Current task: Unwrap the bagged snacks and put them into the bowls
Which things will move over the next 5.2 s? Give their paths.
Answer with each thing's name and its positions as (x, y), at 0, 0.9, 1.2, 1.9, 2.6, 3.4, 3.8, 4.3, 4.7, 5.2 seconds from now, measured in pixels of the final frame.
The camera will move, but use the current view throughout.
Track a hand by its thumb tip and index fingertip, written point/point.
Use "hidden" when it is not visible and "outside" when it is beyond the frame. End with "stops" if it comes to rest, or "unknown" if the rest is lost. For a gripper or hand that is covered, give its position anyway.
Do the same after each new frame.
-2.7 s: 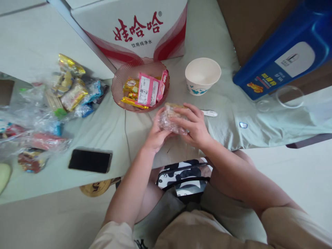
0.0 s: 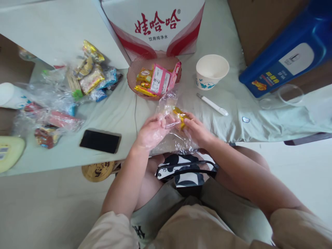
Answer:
golden-orange snack packet: (177, 118) (192, 98) (177, 92) (142, 77) stops
clear plastic wrap: (172, 128) (130, 129) (127, 122) (162, 110) (176, 104) (177, 135) (176, 152) (161, 124) (167, 122) (167, 112)
left hand: (163, 120)/(161, 128) (98, 110)/(119, 119) (105, 109)/(123, 118) (110, 97)/(147, 105) (139, 104)/(124, 90) (146, 112)/(143, 116) (142, 108)/(159, 112) (162, 112)/(163, 110) (158, 116)/(156, 109) (148, 113)/(154, 115)

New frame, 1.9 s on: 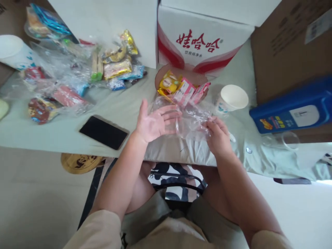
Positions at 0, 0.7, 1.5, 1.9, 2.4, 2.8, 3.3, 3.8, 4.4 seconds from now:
clear plastic wrap: (188, 121) (206, 120) (195, 149) (192, 166) (180, 133) (187, 133) (191, 124) (182, 139) (183, 137)
left hand: (149, 96)/(175, 112) (170, 109)/(156, 91) (173, 118)/(165, 121) (172, 114)/(181, 121) (185, 122)/(184, 120) (184, 126)/(180, 118) (173, 119)/(178, 123) (178, 118)/(177, 128) (183, 127)/(179, 132)
right hand: (206, 121)/(206, 124) (243, 128)/(263, 110) (223, 136)/(211, 140) (181, 154)/(184, 154) (188, 137)/(189, 134) (202, 127)/(200, 124) (204, 123)/(202, 131) (204, 128)/(202, 133) (195, 132)/(195, 126)

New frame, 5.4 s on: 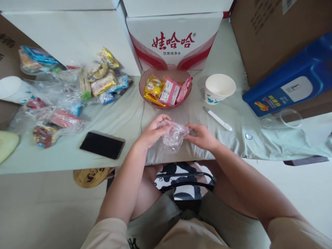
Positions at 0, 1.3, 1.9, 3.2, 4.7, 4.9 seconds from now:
clear plastic wrap: (174, 136) (193, 139) (206, 118) (198, 124) hidden hidden
left hand: (173, 130)/(171, 124) (194, 127)/(189, 126) (203, 113)/(196, 102) (186, 109)/(187, 112) unknown
right hand: (182, 137)/(182, 135) (212, 120)/(201, 117) (213, 114)/(214, 117) (205, 120)/(204, 113) (203, 120)/(200, 123) (204, 120)/(201, 122)

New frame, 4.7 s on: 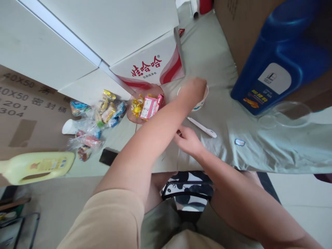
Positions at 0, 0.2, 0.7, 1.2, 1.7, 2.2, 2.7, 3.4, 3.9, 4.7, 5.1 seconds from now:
yellow snack packet with dark stripe: (104, 106) (104, 106) (120, 112) (141, 121) (171, 134) (158, 126) (160, 128) (170, 134) (172, 140) (175, 135) (176, 132)
clear plastic wrap: (102, 104) (102, 104) (119, 111) (142, 121) (172, 134) (162, 130) (164, 130) (173, 136) (167, 137) (169, 137) (181, 126)
white utility knife: (202, 127) (202, 127) (202, 127) (202, 127) (202, 127) (193, 120) (183, 130) (202, 118) (203, 126) stops
right hand: (173, 135)/(171, 137) (175, 135)/(173, 137) (164, 147)/(164, 149) (161, 148)/(162, 149) (170, 143)/(173, 130) (186, 133)/(185, 127) (179, 136)/(177, 139) (193, 134)/(191, 126) (173, 149)/(173, 136) (187, 136)/(185, 129) (184, 140)/(183, 136)

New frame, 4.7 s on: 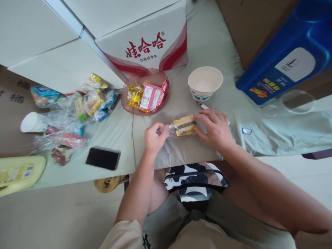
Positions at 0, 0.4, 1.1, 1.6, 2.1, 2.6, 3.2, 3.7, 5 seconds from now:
clear plastic wrap: (176, 129) (189, 116) (183, 120) (181, 126) (183, 123) (184, 126) (184, 123) (182, 126) (176, 139)
left hand: (167, 126)/(165, 132) (175, 131)/(172, 126) (174, 127)/(172, 130) (174, 128)/(174, 132) (182, 134)/(178, 130) (180, 132)/(178, 133) (177, 129)/(174, 133) (170, 124)/(165, 129) (166, 124)/(163, 129)
right hand: (197, 126)/(194, 118) (194, 130)/(191, 127) (192, 133)/(189, 128) (191, 134)/(188, 129) (190, 131)/(188, 129) (193, 133)/(195, 136) (202, 126)/(194, 120) (189, 132)/(185, 131) (184, 138)/(177, 127)

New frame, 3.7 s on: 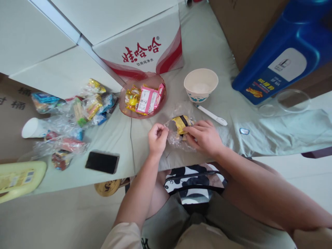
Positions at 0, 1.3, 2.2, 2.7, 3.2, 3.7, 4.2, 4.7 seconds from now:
yellow snack packet with dark stripe: (183, 126) (179, 131) (186, 124) (192, 121) (157, 102) (128, 106) (133, 110) (133, 110)
clear plastic wrap: (179, 128) (174, 141) (168, 141) (148, 152) (143, 160) (137, 169) (130, 180) (160, 142)
left hand: (168, 127)/(163, 132) (163, 127)/(160, 132) (163, 127)/(160, 134) (132, 136)/(134, 141) (144, 142)/(141, 152) (154, 142)/(157, 148) (136, 160)/(136, 161) (149, 122)/(146, 134)
right hand: (186, 134)/(183, 133) (182, 141)/(175, 130) (189, 132)/(186, 116) (189, 120)/(192, 117) (154, 112)/(150, 100) (132, 117)/(130, 109) (159, 151)/(159, 126) (176, 132)/(180, 135)

